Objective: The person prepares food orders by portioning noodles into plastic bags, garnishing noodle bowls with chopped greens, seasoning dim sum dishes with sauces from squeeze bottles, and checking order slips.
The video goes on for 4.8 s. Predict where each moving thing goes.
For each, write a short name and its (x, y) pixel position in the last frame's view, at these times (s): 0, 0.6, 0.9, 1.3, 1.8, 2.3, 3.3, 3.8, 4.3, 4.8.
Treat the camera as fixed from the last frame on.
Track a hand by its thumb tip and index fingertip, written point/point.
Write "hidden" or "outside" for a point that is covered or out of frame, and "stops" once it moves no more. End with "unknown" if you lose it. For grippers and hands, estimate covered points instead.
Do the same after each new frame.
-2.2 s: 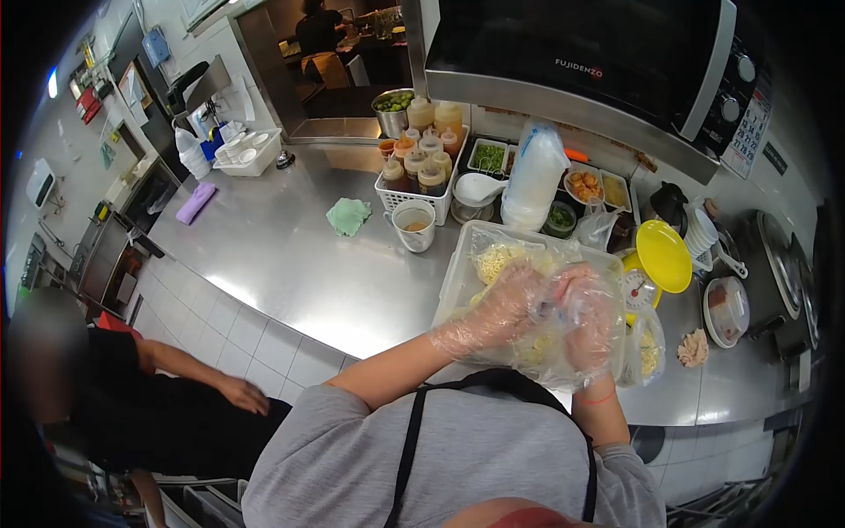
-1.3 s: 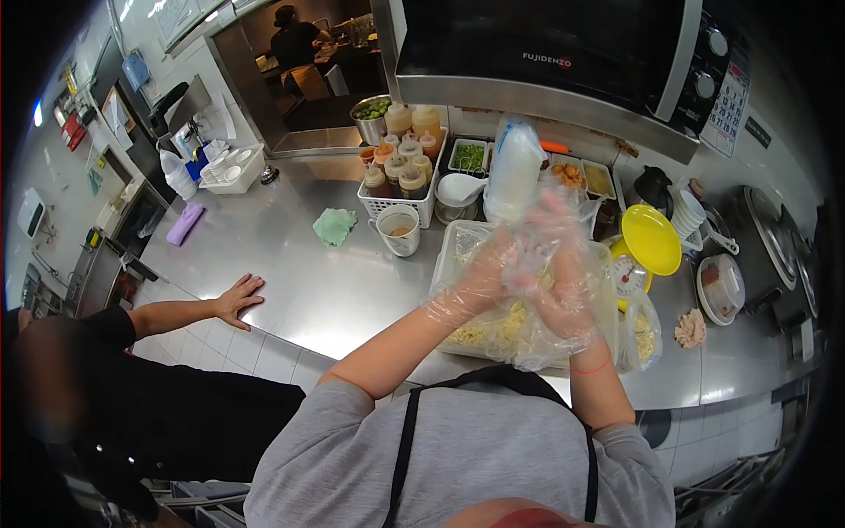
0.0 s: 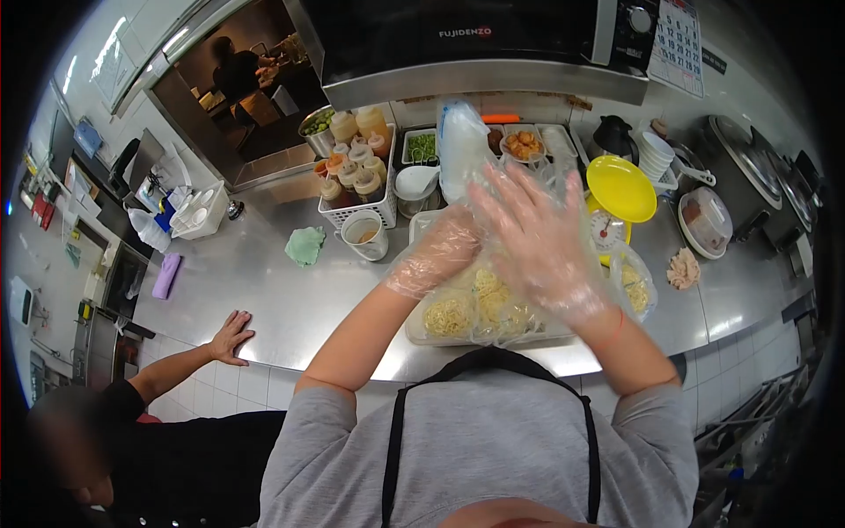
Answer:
clear plastic bag of yellow noodles: (494, 275) (507, 218) (477, 228) (474, 290) (482, 292) (483, 296) (477, 298) (484, 303) (481, 295) (665, 234)
left hand: (485, 231)/(491, 210) (487, 205)/(484, 206) (452, 220)/(454, 219) (466, 227)/(458, 228) (477, 283)/(471, 277) (474, 288)/(472, 282) (470, 279)/(466, 271) (468, 277)/(467, 269) (468, 279)/(466, 271) (475, 271)/(463, 244)
right hand: (501, 240)/(492, 195) (501, 227)/(482, 205) (473, 260)/(471, 248) (467, 253)/(464, 252) (484, 257)/(481, 268) (485, 276)/(477, 271) (471, 279)/(474, 276) (476, 284)/(476, 276) (478, 313)/(477, 279) (647, 253)/(672, 239)

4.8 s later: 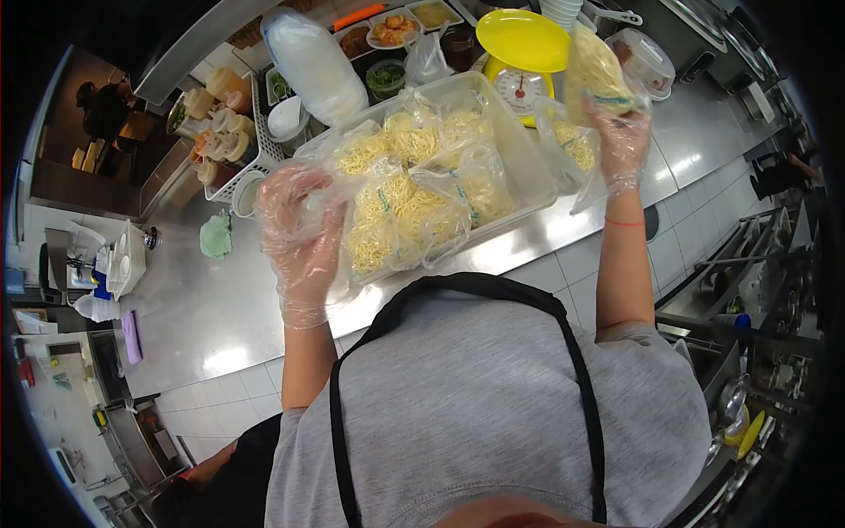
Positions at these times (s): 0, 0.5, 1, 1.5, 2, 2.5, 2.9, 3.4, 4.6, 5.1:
clear plastic bag of yellow noodles: (597, 75) (567, 150) (547, 153) stops
clear plastic bag of yellow noodles: (383, 198) (383, 198) (383, 198) (383, 198) (367, 198) (365, 198) (370, 212) (370, 236) (375, 240) (383, 238)
left hand: (346, 201)/(315, 177) (334, 202)/(312, 184) (269, 121)/(235, 110) (255, 210)/(230, 200) (309, 218)/(291, 205) (341, 178)/(336, 166) (342, 169)/(334, 159) (385, 209)/(382, 179) (386, 210)/(397, 188) (386, 224)/(383, 207)
right hand: (580, 103)/(609, 81) (561, 177)/(580, 154) (502, 66)/(528, 55) (293, 40)/(305, 14) (339, 151)/(345, 152) (370, 125)/(369, 121) (346, 172)/(344, 148) (357, 95)/(354, 74) (373, 114)/(346, 128) (354, 174)/(341, 168)

